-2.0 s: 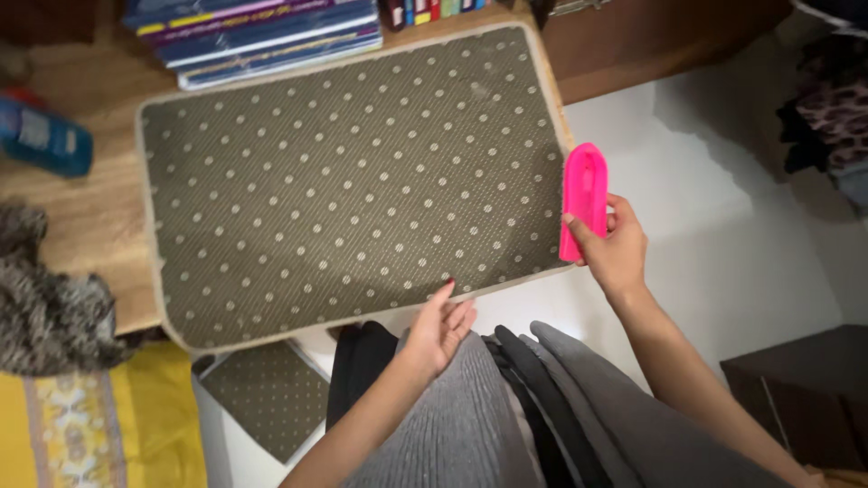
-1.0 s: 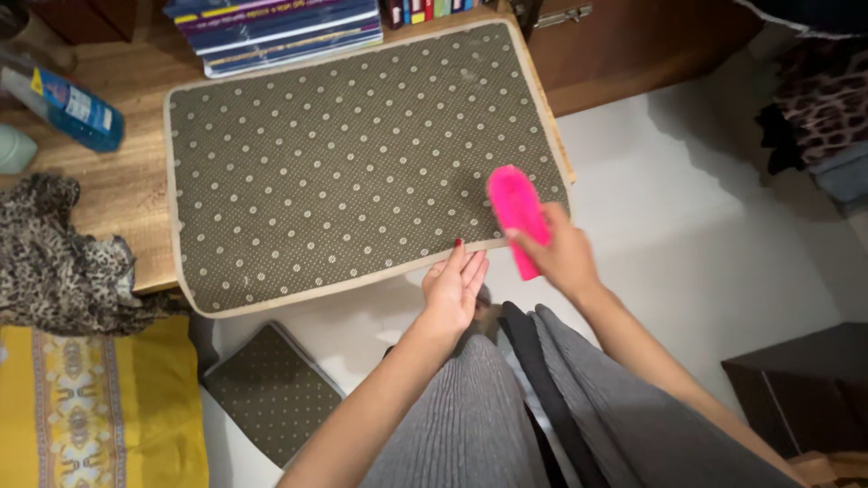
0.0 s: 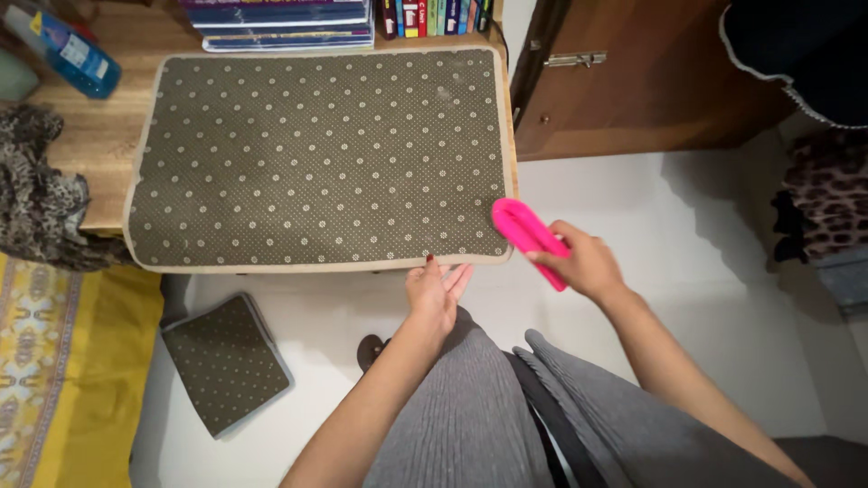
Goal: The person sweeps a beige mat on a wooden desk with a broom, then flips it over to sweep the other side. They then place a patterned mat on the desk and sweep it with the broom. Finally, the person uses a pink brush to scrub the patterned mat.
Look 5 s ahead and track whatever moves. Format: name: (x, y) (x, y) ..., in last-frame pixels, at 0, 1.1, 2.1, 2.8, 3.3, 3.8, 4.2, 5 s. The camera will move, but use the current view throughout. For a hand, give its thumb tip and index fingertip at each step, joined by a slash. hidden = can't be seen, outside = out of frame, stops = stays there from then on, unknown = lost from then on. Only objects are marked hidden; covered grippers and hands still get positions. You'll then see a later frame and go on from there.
pink scrub brush: (530, 241) (524, 209) (393, 243) (383, 202) (329, 220) (266, 240) (241, 241) (221, 215)
left hand: (430, 257)/(436, 264) (438, 253)/(441, 257) (352, 260)/(353, 259) (308, 258)/(315, 255) (271, 259)/(278, 259) (237, 265)/(238, 263) (203, 264)/(210, 263) (164, 265)/(172, 262)
right hand: (527, 256)/(546, 241) (523, 219)/(546, 205) (401, 251)/(412, 225) (384, 210)/(405, 191) (334, 227)/(350, 206) (272, 246)/(292, 224) (249, 244)/(272, 222) (227, 223)/(247, 201)

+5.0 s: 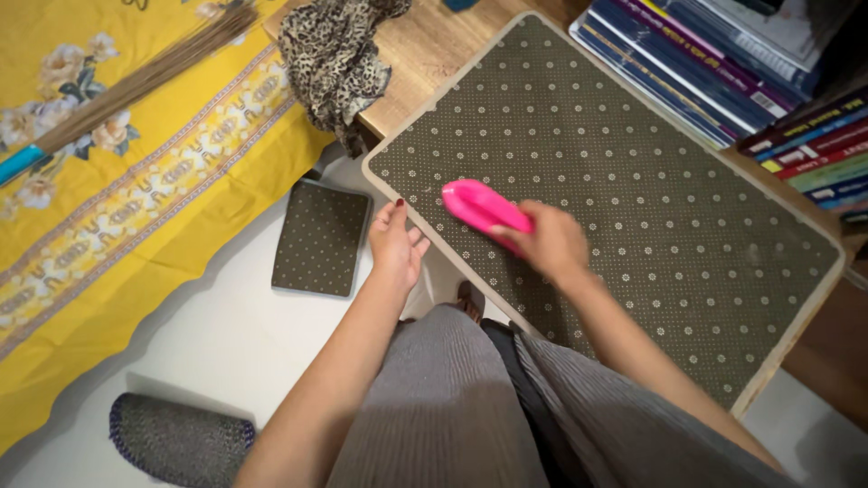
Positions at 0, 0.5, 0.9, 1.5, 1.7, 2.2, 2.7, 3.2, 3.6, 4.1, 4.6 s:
pink scrub brush: (488, 216) (438, 203) (409, 176) (403, 186) (445, 188) (468, 195) (480, 217) (503, 233) (576, 279) (626, 328) (674, 369)
left hand: (400, 202)/(404, 200) (375, 180)/(388, 179) (363, 168)/(380, 171) (362, 154)/(391, 165) (375, 162)/(391, 167) (391, 167)/(394, 167) (396, 170)/(393, 169) (429, 215)/(420, 210) (433, 210)/(418, 215) (468, 243)/(459, 245) (485, 265)/(468, 272)
right hand: (490, 231)/(514, 219) (446, 219)/(465, 206) (416, 189)/(441, 183) (407, 197)/(432, 192) (437, 199)/(461, 198) (459, 210)/(484, 210) (474, 227)/(499, 236) (498, 247)/(523, 256) (563, 286)/(586, 303) (609, 335)/(630, 352) (659, 379)/(679, 400)

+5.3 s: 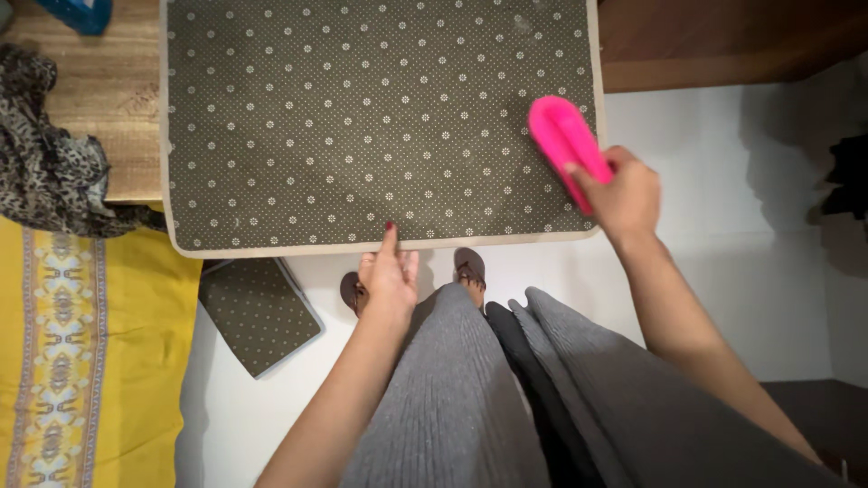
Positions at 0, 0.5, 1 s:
pink scrub brush: (570, 152) (595, 118) (603, 83)
left hand: (394, 230)/(387, 244) (398, 233)/(392, 246) (392, 236)/(367, 253)
right hand: (572, 170)/(599, 171) (622, 124)/(605, 136) (602, 110)/(593, 111)

